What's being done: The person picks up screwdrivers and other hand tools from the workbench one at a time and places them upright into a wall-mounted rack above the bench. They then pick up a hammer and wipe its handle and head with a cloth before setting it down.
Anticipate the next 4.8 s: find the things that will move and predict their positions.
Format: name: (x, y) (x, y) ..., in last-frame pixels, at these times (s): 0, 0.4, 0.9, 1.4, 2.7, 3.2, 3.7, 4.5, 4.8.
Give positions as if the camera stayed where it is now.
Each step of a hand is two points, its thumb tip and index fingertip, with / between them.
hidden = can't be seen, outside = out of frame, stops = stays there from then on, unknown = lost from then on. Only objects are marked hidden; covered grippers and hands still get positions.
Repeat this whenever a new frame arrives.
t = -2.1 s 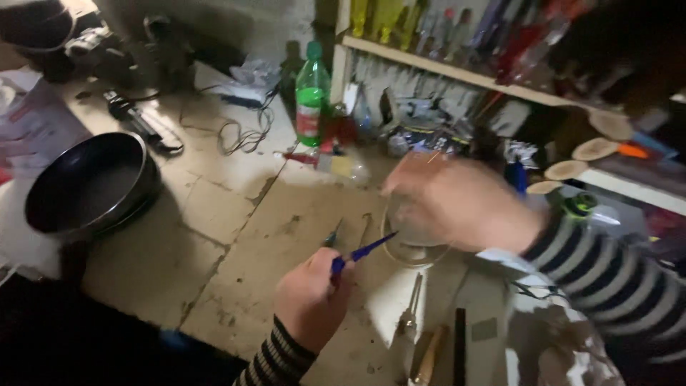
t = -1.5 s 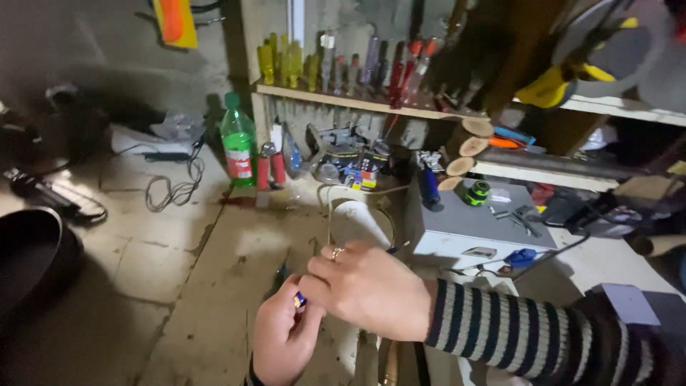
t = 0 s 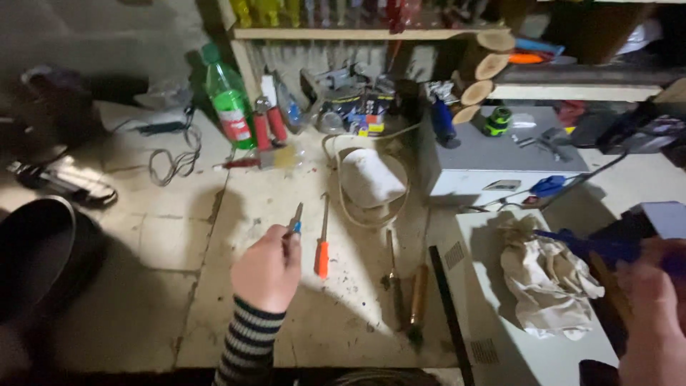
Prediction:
slim blue screwdriver with brass cap: (600, 248) (619, 253) (645, 261) outside outside outside outside outside outside
orange-handled hook tool: (324, 244) (319, 239) (317, 235) (288, 232) hidden hidden (254, 265) (288, 252) (318, 177)
left hand: (295, 235)/(290, 247) (325, 264)/(310, 265) (313, 258)/(306, 266) (272, 235)/(269, 232) unknown

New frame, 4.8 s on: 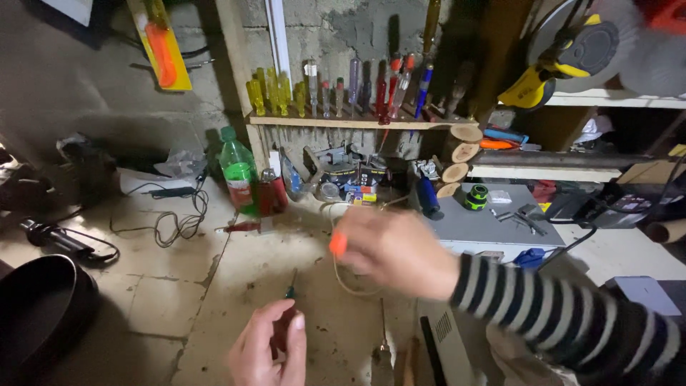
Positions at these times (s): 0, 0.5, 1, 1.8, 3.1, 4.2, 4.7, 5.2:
orange-handled hook tool: (340, 244) (450, 70) (442, 61) (433, 61) (405, 105) stops
gray and blue screwdriver: (289, 295) (289, 295) (289, 295) (289, 295) (285, 310) (311, 319) (332, 309) (483, 117)
left hand: (297, 317)/(296, 309) (287, 318)/(282, 308) (276, 319)/(273, 315) (278, 327)/(276, 323) (287, 324)/(275, 340) (324, 322)/(309, 337) (333, 329)/(325, 322) (324, 327)/(330, 322)
right hand: (339, 254)/(341, 248) (445, 76)/(457, 79) (437, 68)/(452, 73) (424, 64)/(434, 77) (352, 262)/(337, 261) (334, 326)/(321, 310) (338, 314)/(330, 293) (489, 120)/(526, 83)

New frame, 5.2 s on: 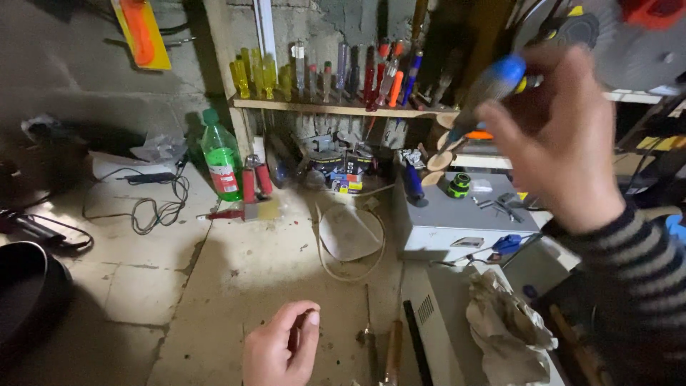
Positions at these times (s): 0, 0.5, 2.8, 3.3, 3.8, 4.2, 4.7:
gray and blue screwdriver: (479, 102) (488, 60) hidden (451, 80) stops
large olive-handled screwdriver: (369, 339) (369, 339) (369, 339) (368, 340) (379, 337) (367, 304) (365, 301)
left hand: (312, 317)/(319, 312) (299, 314)/(305, 314) (328, 320)/(329, 329) (378, 344)/(362, 363) (375, 350)/(362, 349) (369, 304)/(365, 320) (362, 291)/(351, 310)
right hand: (484, 105)/(524, 67) (500, 35)/outside unknown

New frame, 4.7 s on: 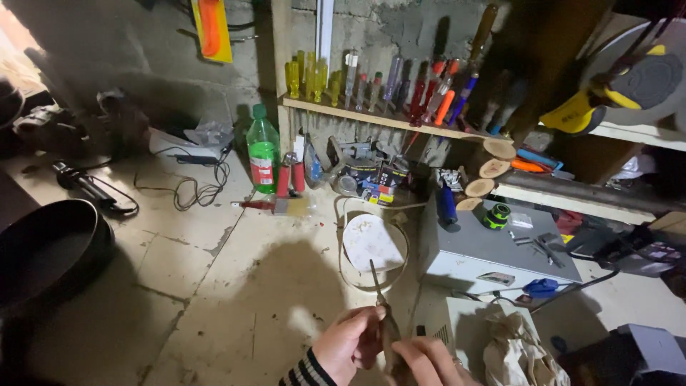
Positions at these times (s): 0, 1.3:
large olive-handled screwdriver: (387, 320) (592, 127)
right hand: (394, 367)/(394, 341) (588, 143)/(620, 116)

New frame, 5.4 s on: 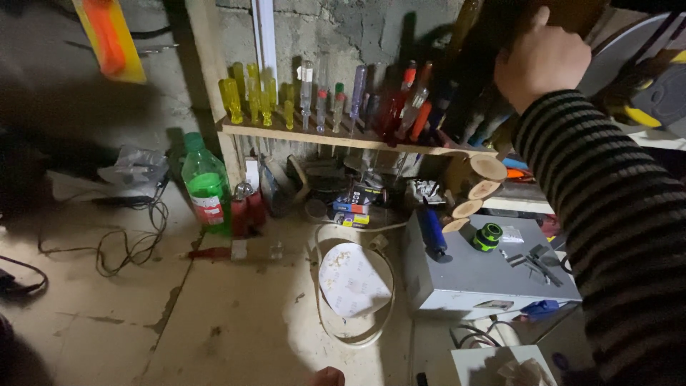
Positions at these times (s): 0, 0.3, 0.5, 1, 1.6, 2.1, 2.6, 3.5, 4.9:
crumpled off-white cloth: (522, 374) (522, 374) (522, 374) (522, 374) (522, 374) (522, 374) outside (528, 371) (444, 257)
right hand: (506, 42)/(539, 30) (480, 36)/(499, 47) (446, 73)/(463, 60) (563, 302)/(584, 265) outside outside outside outside/(540, 362) (465, 287)/(434, 267)

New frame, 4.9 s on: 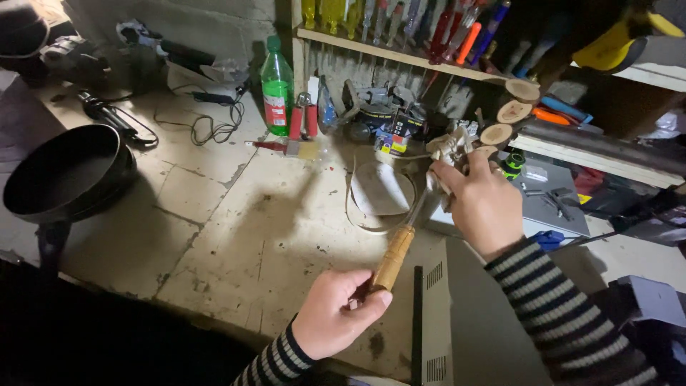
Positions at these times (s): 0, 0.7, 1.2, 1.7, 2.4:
wooden-handled tool: (394, 257) (372, 261) (386, 278) (362, 257) (400, 223)
crumpled off-white cloth: (452, 161) (402, 205) (437, 181) (534, 196) (512, 256)
left hand: (386, 293)/(359, 309) (372, 291)/(355, 313) (380, 314)/(354, 334) (356, 292)/(359, 305) (406, 245)/(415, 252)
right hand: (462, 181)/(439, 162) (427, 238)/(390, 211) (455, 209)/(430, 187) (535, 204)/(516, 191) (439, 300)/(449, 244)

